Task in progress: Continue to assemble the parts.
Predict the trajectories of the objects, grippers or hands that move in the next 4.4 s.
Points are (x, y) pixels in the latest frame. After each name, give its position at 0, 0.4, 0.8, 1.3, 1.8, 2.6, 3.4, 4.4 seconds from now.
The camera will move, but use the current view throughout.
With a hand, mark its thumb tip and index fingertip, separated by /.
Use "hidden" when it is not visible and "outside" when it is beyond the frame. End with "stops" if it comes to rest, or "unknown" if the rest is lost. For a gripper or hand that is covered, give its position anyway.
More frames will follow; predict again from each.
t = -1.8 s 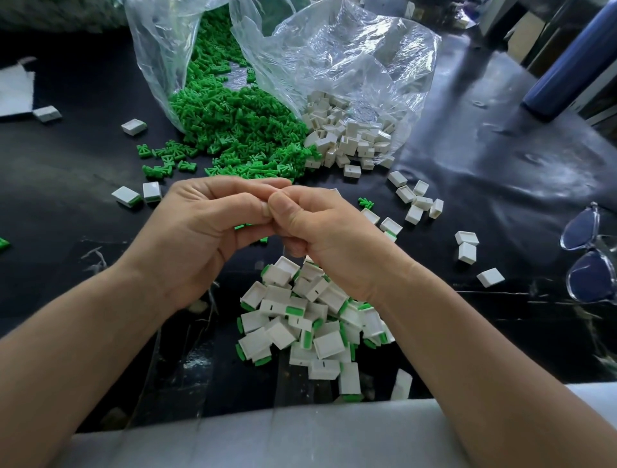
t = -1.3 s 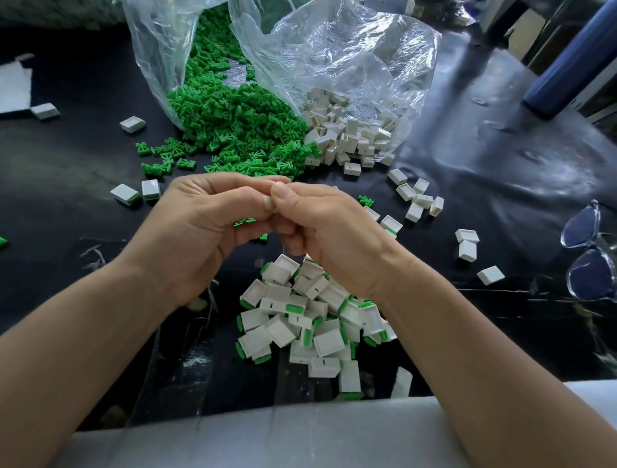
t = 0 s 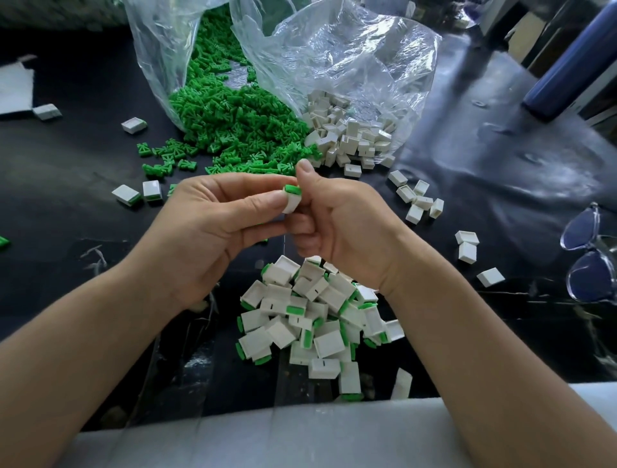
white plastic housing with green insert: (292, 199) (288, 207) (355, 321) stops
white plastic housing: (335, 193) (335, 193) (334, 197) (267, 202) (268, 201) (266, 199) (278, 198) (283, 227)
green plastic insert: hidden hidden hidden hidden hidden (293, 179) (282, 189) (288, 226)
left hand: (283, 203)/(306, 190) (289, 210)/(302, 203) (300, 213)/(312, 219) (281, 206)/(282, 198) (269, 207)/(274, 198) (288, 214)/(280, 203) (287, 203)/(286, 196) (294, 235)/(298, 230)
right hand: (290, 163)/(281, 205) (331, 154)/(327, 186) (329, 199)/(321, 183) (274, 217)/(270, 189) (296, 192)/(295, 183) (283, 185)/(279, 176) (286, 183)/(277, 179) (288, 222)/(305, 235)

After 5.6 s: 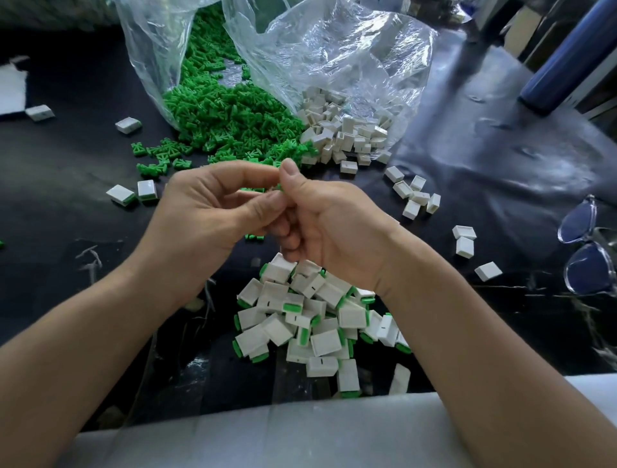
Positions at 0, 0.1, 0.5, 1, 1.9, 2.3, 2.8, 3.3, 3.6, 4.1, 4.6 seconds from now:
white plastic housing: hidden hidden (281, 198) (276, 206) (274, 207) (273, 208) (322, 243) hidden hidden hidden hidden
green plastic insert: (278, 188) (276, 192) (280, 188) (274, 194) hidden hidden (331, 247) hidden hidden hidden hidden
white plastic housing: (393, 174) (393, 174) (393, 174) (393, 174) (393, 174) (393, 174) (388, 177) (385, 179) (301, 168) (252, 190) (263, 198)
left hand: (289, 202)/(298, 186) (285, 205)/(297, 191) (281, 198)/(302, 178) (289, 212)/(299, 198) (274, 201)/(296, 183) (272, 200)/(301, 202) (334, 268)/(336, 218) (288, 200)/(300, 203) (265, 184)/(270, 172) (255, 189)/(257, 180) (271, 212)/(263, 191)
right hand: (272, 165)/(272, 221) (269, 173)/(275, 220) (273, 170)/(274, 208) (265, 174)/(263, 220) (265, 175)/(245, 192) (264, 171)/(261, 218) (371, 156)/(368, 150) (386, 172)/(386, 167) (297, 165)/(293, 155) (292, 192)/(269, 177) (278, 211)/(280, 200)

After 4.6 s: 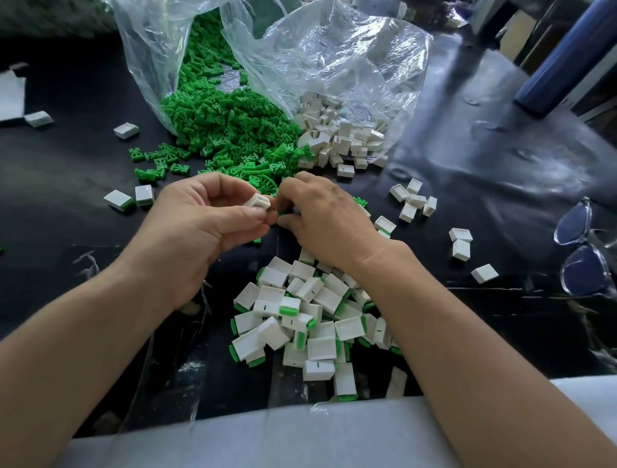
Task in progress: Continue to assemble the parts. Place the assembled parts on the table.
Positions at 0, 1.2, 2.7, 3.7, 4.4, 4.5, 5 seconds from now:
white plastic housing: (257, 203) (262, 202) (264, 225) (263, 215) (256, 194) (251, 195) (265, 215)
green plastic insert: hidden (294, 186) (272, 224) (271, 212) (266, 190) (264, 191) (274, 214)
left hand: (266, 216)/(259, 196) (266, 212)/(264, 197) (277, 234)/(277, 231) (278, 228)/(280, 231) (271, 208)/(273, 211) (268, 200)/(270, 203) (278, 225)/(282, 229)
right hand: (275, 215)/(277, 204) (293, 181)/(295, 182) (278, 217)/(281, 231) (282, 211)/(286, 220) (271, 194)/(281, 212) (267, 184)/(280, 213) (275, 208)/(293, 221)

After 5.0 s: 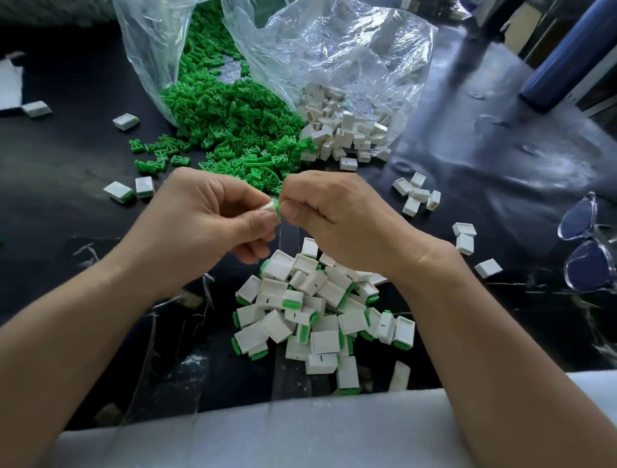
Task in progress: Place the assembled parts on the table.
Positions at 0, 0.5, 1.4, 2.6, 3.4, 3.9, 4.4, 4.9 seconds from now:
white plastic housing: (268, 206) (264, 219) hidden hidden hidden hidden hidden (273, 181)
green plastic insert: (277, 206) (274, 201) (269, 190) (270, 191) (274, 189) (277, 187) (280, 181) (284, 175)
left hand: (281, 217)/(285, 221) (283, 229)/(284, 234) (280, 202)/(300, 182) unknown
right hand: (277, 200)/(296, 214) (277, 216)/(284, 227) (262, 160)/(268, 213) (261, 160)/(278, 208) (261, 158)/(252, 209) (275, 143)/(261, 215) unknown

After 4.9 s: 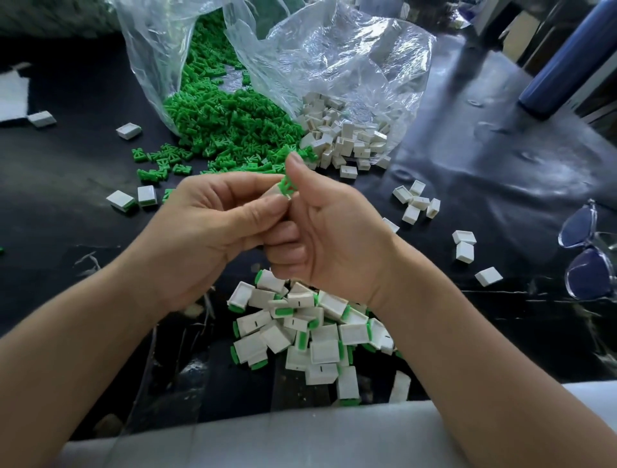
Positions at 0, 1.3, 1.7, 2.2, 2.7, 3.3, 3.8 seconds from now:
white plastic housing: (275, 192) hidden (273, 200) (270, 208) (269, 209) (272, 205) (291, 263)
green plastic insert: (285, 186) (273, 189) (278, 188) (269, 195) (269, 194) (270, 193) hidden
left hand: (283, 203)/(316, 202) (286, 199)/(296, 207) (274, 195)/(292, 193) (265, 202)/(301, 204) (267, 196)/(290, 196) (280, 201)/(290, 189) (314, 271)/(313, 248)
right hand: (282, 153)/(281, 213) (272, 161)/(275, 204) (272, 160)/(267, 210) (261, 168)/(234, 213) (257, 170)/(251, 227) (267, 160)/(261, 229) (321, 161)/(328, 204)

